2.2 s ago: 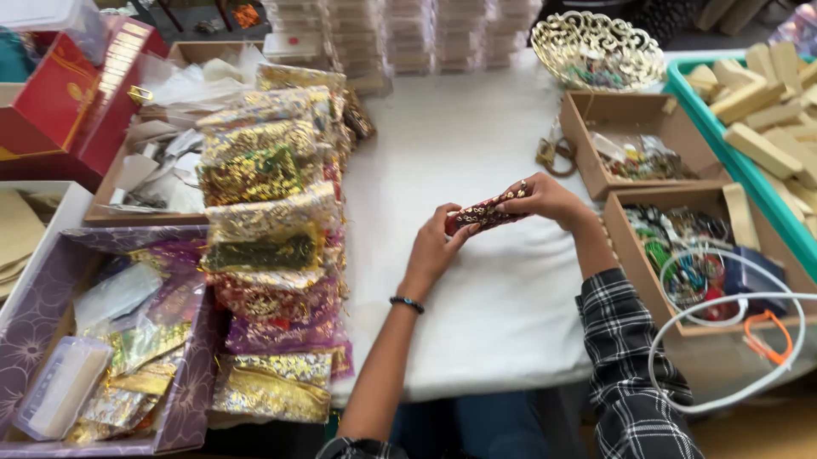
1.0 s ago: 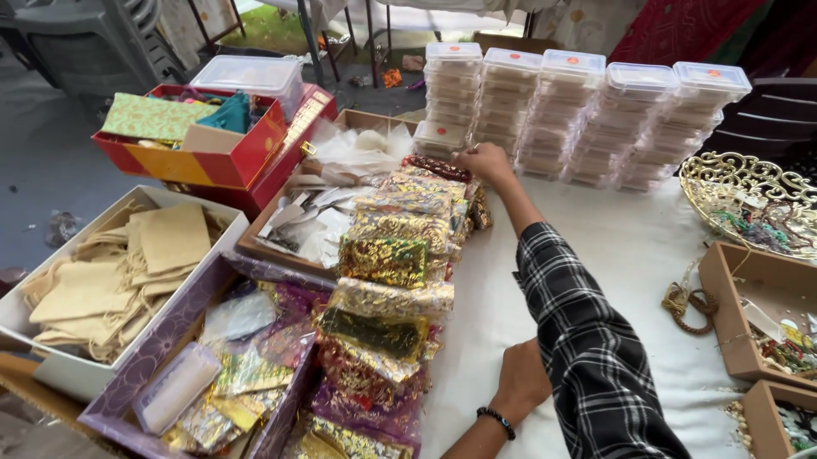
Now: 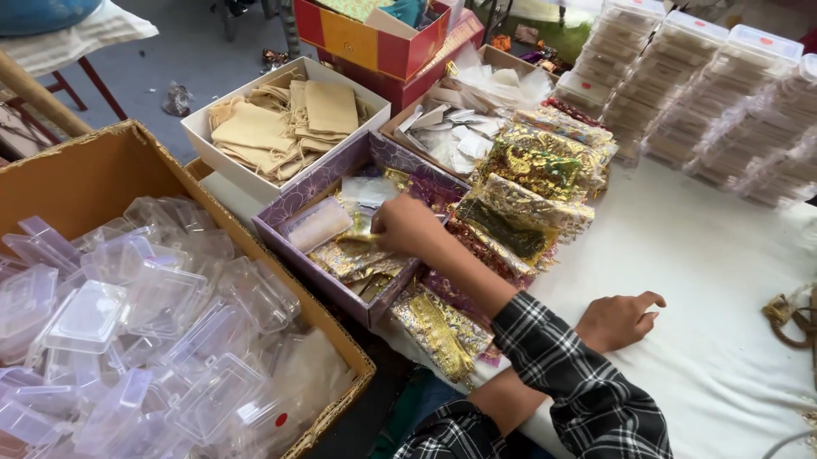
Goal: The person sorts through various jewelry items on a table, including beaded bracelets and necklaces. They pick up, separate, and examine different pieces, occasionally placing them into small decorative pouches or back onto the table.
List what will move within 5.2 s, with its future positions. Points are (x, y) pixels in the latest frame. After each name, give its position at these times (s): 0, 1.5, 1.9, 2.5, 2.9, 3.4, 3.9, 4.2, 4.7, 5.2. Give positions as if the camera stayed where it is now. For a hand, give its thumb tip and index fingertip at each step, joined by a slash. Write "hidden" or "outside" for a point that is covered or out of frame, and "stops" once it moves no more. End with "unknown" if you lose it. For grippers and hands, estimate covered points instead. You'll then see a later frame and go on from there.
white and gold organza pouch: (364, 229) (667, 348) (652, 328) (661, 268) (667, 264) stops
brown beaded string with tassel: (792, 319) (792, 319) (792, 319) (792, 319) (809, 340) (772, 318) (677, 289) (675, 306) (704, 326) (734, 348)
left hand: (655, 317)/(661, 303) (658, 337)/(655, 302) (641, 305)/(656, 303) (664, 256)/(706, 258) (760, 343)/(787, 339) (770, 302)/(764, 305) (640, 258)/(655, 265) (644, 278)/(665, 284) (694, 296)/(703, 286) (718, 321)/(726, 291)
right hand: (377, 244)/(378, 238) (726, 335)/(726, 340) (745, 335)/(734, 340) (742, 332)/(730, 335) (743, 339)/(741, 339) (755, 342)/(787, 343) (690, 317)/(679, 303) (704, 316)/(694, 286) (710, 320)/(706, 293) (763, 343)/(764, 330)

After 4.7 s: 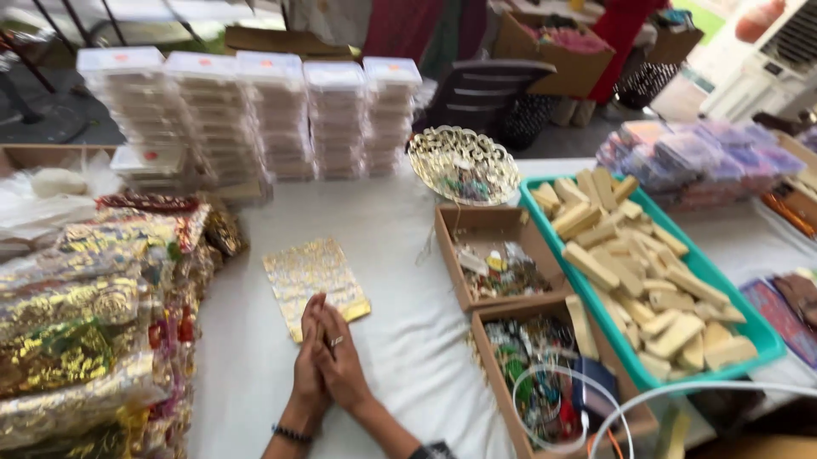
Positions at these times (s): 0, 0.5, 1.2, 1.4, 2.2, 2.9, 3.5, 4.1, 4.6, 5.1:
white and gold organza pouch: (315, 283) (315, 283) (318, 304) (312, 311) (304, 326) (368, 288) (331, 272) (314, 317) (318, 317) (328, 324)
brown beaded string with tassel: (344, 326) (370, 328) (428, 322) (388, 333) (352, 332) (358, 299) (322, 310) hidden hidden hidden
purple chip-bead necklace: (475, 186) (475, 186) (475, 186) (475, 186) (475, 186) (475, 186) (469, 188) (464, 190) (470, 167) (467, 200)
left hand: (310, 318)/(323, 295) (342, 322)/(332, 294) (334, 338)/(329, 337) (331, 335)/(328, 336) (353, 356)/(352, 348) (325, 333)/(342, 300) (307, 314)/(314, 302) (302, 327)/(314, 316) (305, 331)/(319, 323) (318, 331)/(331, 322)
right hand: (317, 343)/(317, 308) (385, 309)/(387, 293) (440, 308)/(421, 290) (396, 312)/(375, 304) (348, 312)/(334, 318) (367, 293)/(384, 281) (373, 199)/(376, 206) (461, 198)/(476, 191) (479, 156)/(483, 149) (469, 174)/(480, 171)

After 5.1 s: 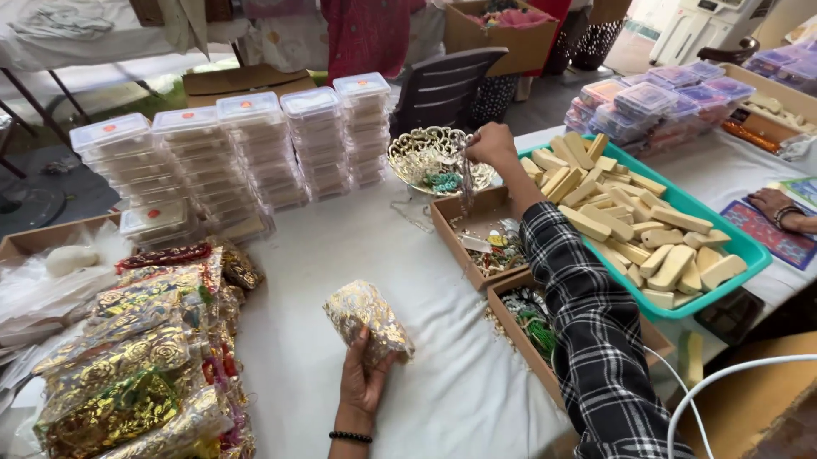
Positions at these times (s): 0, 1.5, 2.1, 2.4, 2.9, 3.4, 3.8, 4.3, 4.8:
white and gold organza pouch: (368, 324) (333, 349) (328, 350) (328, 343) (338, 319) (324, 326) (331, 322) (334, 326) (333, 331)
purple chip-bead necklace: (467, 179) (395, 336) (368, 366) hidden hidden hidden hidden hidden hidden
left hand: (363, 331)/(371, 321) (368, 361)/(369, 359) (356, 363)/(352, 356) (357, 363)/(352, 357) (370, 369)/(366, 356) (355, 365)/(326, 350) (347, 366)/(332, 352) (340, 369)/(331, 353) (339, 376)/(341, 361)
right hand: (464, 154)/(472, 149) (402, 331)/(394, 319) (366, 369)/(355, 357) (361, 375)/(361, 371) (350, 350)/(343, 339) (340, 346)/(337, 324) (343, 333)/(335, 326) (347, 359)/(335, 340) (388, 347)/(369, 343)

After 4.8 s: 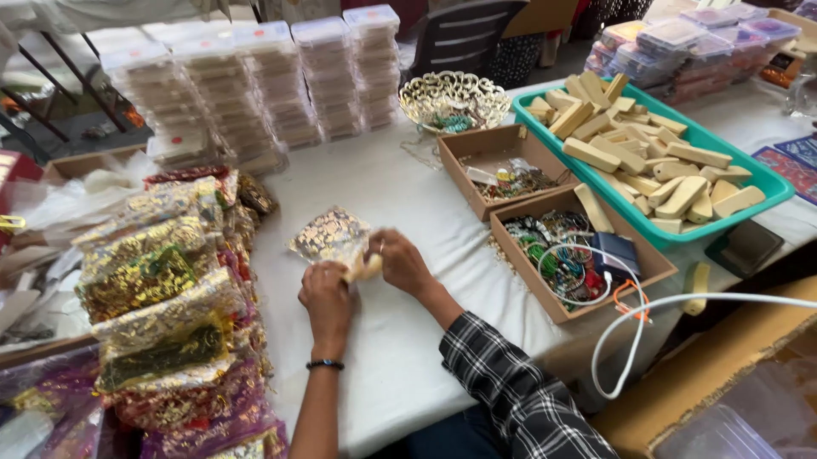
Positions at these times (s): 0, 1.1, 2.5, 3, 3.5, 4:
white and gold organza pouch: (336, 242) (347, 233) (352, 221) (362, 236) (378, 269) (367, 260)
left hand: (341, 283)/(343, 269) (311, 261)/(320, 254) (314, 259)/(319, 250) (324, 255)/(326, 246) (328, 258)/(335, 246) (313, 260)/(321, 250)
right hand: (386, 260)/(368, 255) (393, 224)/(388, 221) (399, 230)/(392, 223) (400, 220)/(395, 213) (402, 220)/(395, 213) (404, 230)/(393, 226)

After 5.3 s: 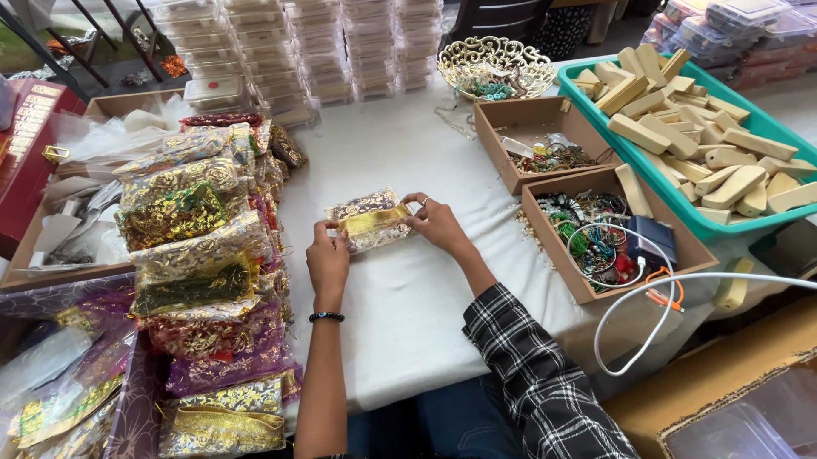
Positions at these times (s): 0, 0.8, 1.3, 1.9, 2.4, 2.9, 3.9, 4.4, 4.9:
white and gold organza pouch: (370, 221) (377, 201) (377, 210) (378, 227) (377, 227) (388, 238) (356, 221) (146, 161) (158, 178)
left hand: (341, 231)/(336, 226) (354, 216)/(353, 205) (349, 217)/(347, 207) (350, 236)/(340, 227) (382, 265)/(370, 246) (359, 234)/(354, 230) (336, 226)/(343, 226) (346, 232)/(354, 234) (347, 231)/(357, 233)
right hand: (402, 216)/(404, 205) (408, 207)/(407, 193) (410, 201)/(414, 191) (400, 218)/(406, 209) (411, 251)/(403, 232) (402, 219)/(407, 224) (370, 227)/(361, 223) (162, 152)/(154, 133) (166, 167)/(155, 144)

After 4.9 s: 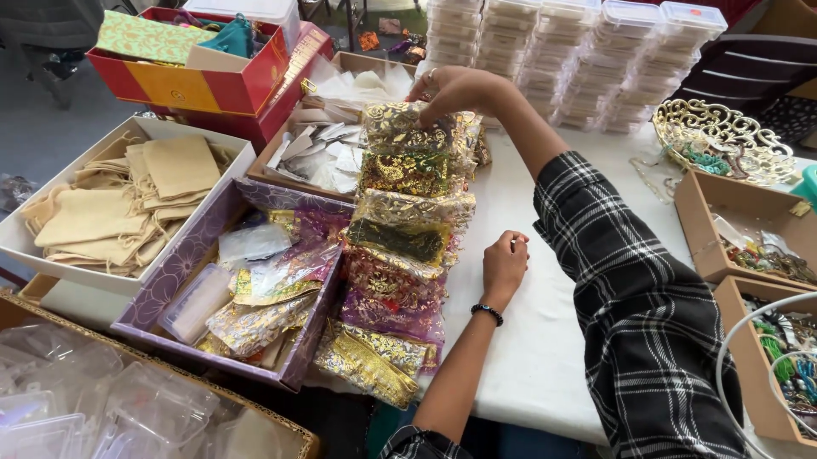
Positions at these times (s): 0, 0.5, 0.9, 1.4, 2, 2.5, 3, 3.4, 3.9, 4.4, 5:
white and gold organza pouch: (407, 130) (429, 150) stops
bunch of brown bead necklaces with pendant: (774, 258) (774, 258) (774, 258) (774, 258) (761, 270) (769, 275) outside (734, 155) (586, 262) stops
bunch of green bead strings: (775, 349) (775, 349) (775, 349) (775, 349) (775, 349) (775, 349) (775, 349) (775, 349) (775, 349) (772, 345) (796, 203)
left hand: (521, 237)/(528, 243) (523, 238)/(529, 244) (527, 242)/(532, 247) (524, 250)/(529, 250) (530, 266)/(534, 264) (530, 264)/(533, 262) (537, 265)/(540, 263) (553, 270)/(554, 249) (556, 272)/(559, 259) stops
right hand: (418, 123)/(411, 102) (407, 108)/(400, 95) (392, 153)/(369, 122) (684, 125)/(692, 121) (758, 281)/(761, 263) (767, 273)/(777, 261) outside (758, 142)/(755, 122) (752, 312)/(781, 320) (764, 334)/(779, 337) (795, 204)/(800, 209)

